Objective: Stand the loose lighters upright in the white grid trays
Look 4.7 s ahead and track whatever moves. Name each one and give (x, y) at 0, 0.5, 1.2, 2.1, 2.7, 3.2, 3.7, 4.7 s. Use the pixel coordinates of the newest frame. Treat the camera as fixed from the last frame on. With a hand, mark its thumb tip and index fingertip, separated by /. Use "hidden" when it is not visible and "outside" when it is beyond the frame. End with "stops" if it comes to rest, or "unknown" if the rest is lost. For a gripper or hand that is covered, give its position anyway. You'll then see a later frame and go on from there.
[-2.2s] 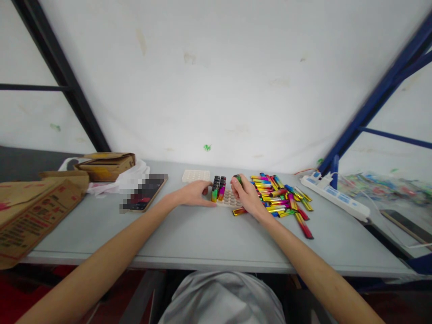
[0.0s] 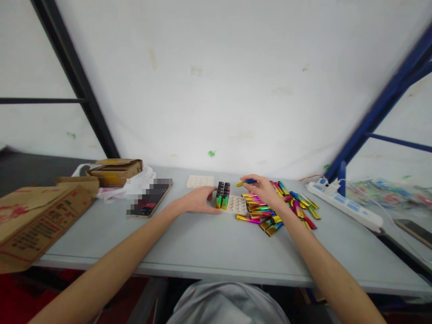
blue and gold lighter: (247, 183) (241, 185) (243, 187) (246, 188) (238, 183) (233, 190) stops
pink and gold lighter: (248, 219) (248, 219) (248, 219) (248, 219) (248, 219) (248, 219) (247, 218) (247, 185)
right hand: (243, 183)/(241, 180) (239, 186)/(238, 183) (239, 182)/(237, 179) (242, 177)/(246, 193) (236, 183)/(234, 185) (232, 189)/(231, 186) (248, 217)/(248, 214) (246, 173)/(241, 182)

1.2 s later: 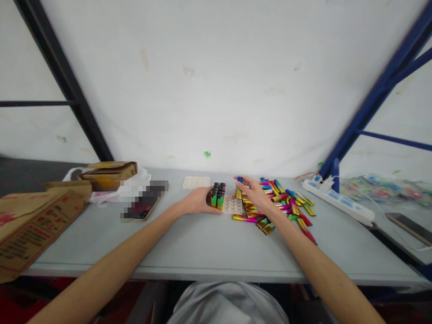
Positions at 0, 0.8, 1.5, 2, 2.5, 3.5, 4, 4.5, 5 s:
blue and gold lighter: (239, 187) (242, 188) (235, 183) (230, 191) stops
pink and gold lighter: (244, 219) (244, 219) (244, 219) (244, 219) (244, 218) (243, 185) (246, 188) (244, 187) (235, 192)
right hand: (236, 183)/(233, 179) (239, 177)/(243, 193) (233, 183)/(231, 185) (229, 190)/(228, 186) (245, 217)/(246, 214) (242, 174)/(238, 183) (238, 184)/(245, 195) (236, 183)/(240, 192) (231, 192)/(236, 198)

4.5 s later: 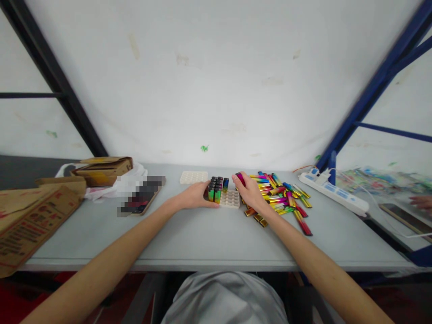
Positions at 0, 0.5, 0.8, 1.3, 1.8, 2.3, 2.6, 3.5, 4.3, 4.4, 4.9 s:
pink and gold lighter: (241, 180) (232, 186) (228, 187) (225, 188) (225, 188) (225, 188) (225, 188) (225, 188) hidden hidden hidden
red and gold lighter: hidden hidden hidden hidden (253, 189) (241, 181) (239, 181) (230, 189) (225, 192) stops
right hand: (233, 177)/(237, 186) (228, 186)/(233, 192) (226, 188)/(230, 191) (247, 207)/(247, 206) (248, 194)/(242, 191) (235, 172)/(239, 183) (232, 177)/(237, 188) (227, 189)/(232, 194) (235, 184)/(237, 187) (247, 180)/(246, 182) (257, 185)/(256, 186)

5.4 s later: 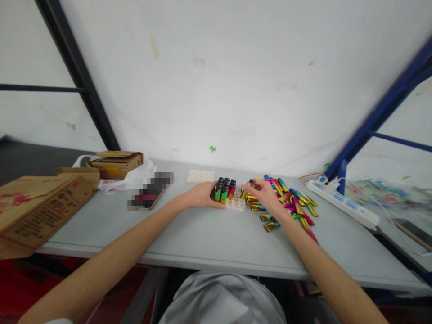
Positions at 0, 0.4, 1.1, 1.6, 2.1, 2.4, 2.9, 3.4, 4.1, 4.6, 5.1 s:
silver and gold lighter: (248, 187) (240, 187) (242, 188) (234, 194) (231, 194) stops
red and gold lighter: hidden hidden hidden hidden hidden (251, 191) (252, 190) (255, 178) (245, 187) (244, 192) (244, 187)
right hand: (243, 185)/(248, 191) (236, 187)/(241, 196) (236, 187)/(243, 197) (233, 191)/(240, 200) (229, 200)/(235, 202) (252, 191)/(248, 187) (255, 190)/(254, 193) (257, 177)/(256, 179) (244, 179)/(243, 193) (243, 183)/(245, 198) (245, 180)/(238, 187)

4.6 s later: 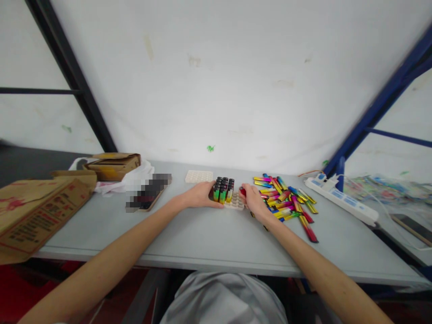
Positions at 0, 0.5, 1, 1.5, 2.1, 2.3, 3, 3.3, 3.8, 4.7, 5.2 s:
red and gold lighter: (243, 192) (242, 186) (233, 194) (230, 196) stops
red and gold lighter: hidden hidden hidden hidden (254, 191) (258, 192) (253, 181) (250, 183) (256, 183) (241, 186) (234, 186)
right hand: (241, 182)/(244, 197) (244, 179)/(237, 187) (231, 194)/(233, 195) (228, 198)/(234, 202) (253, 192)/(252, 192) (254, 196)/(253, 194) (251, 178)/(251, 181) (247, 179)/(248, 188) (247, 178)/(253, 191) (238, 183)/(242, 191) (232, 189)/(234, 191)

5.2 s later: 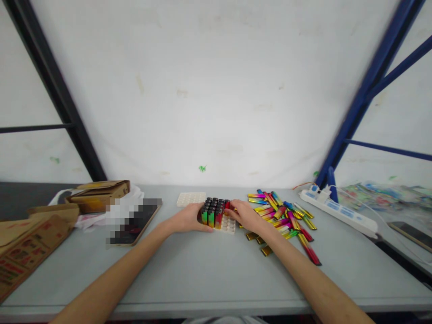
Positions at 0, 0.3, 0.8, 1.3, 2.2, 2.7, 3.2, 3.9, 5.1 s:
pink and gold lighter: hidden (244, 211) (245, 194) (247, 196) (237, 203) (232, 206) stops
right hand: (226, 210)/(229, 212) (244, 206)/(240, 202) (245, 198)/(243, 196) (246, 187)/(242, 195) unknown

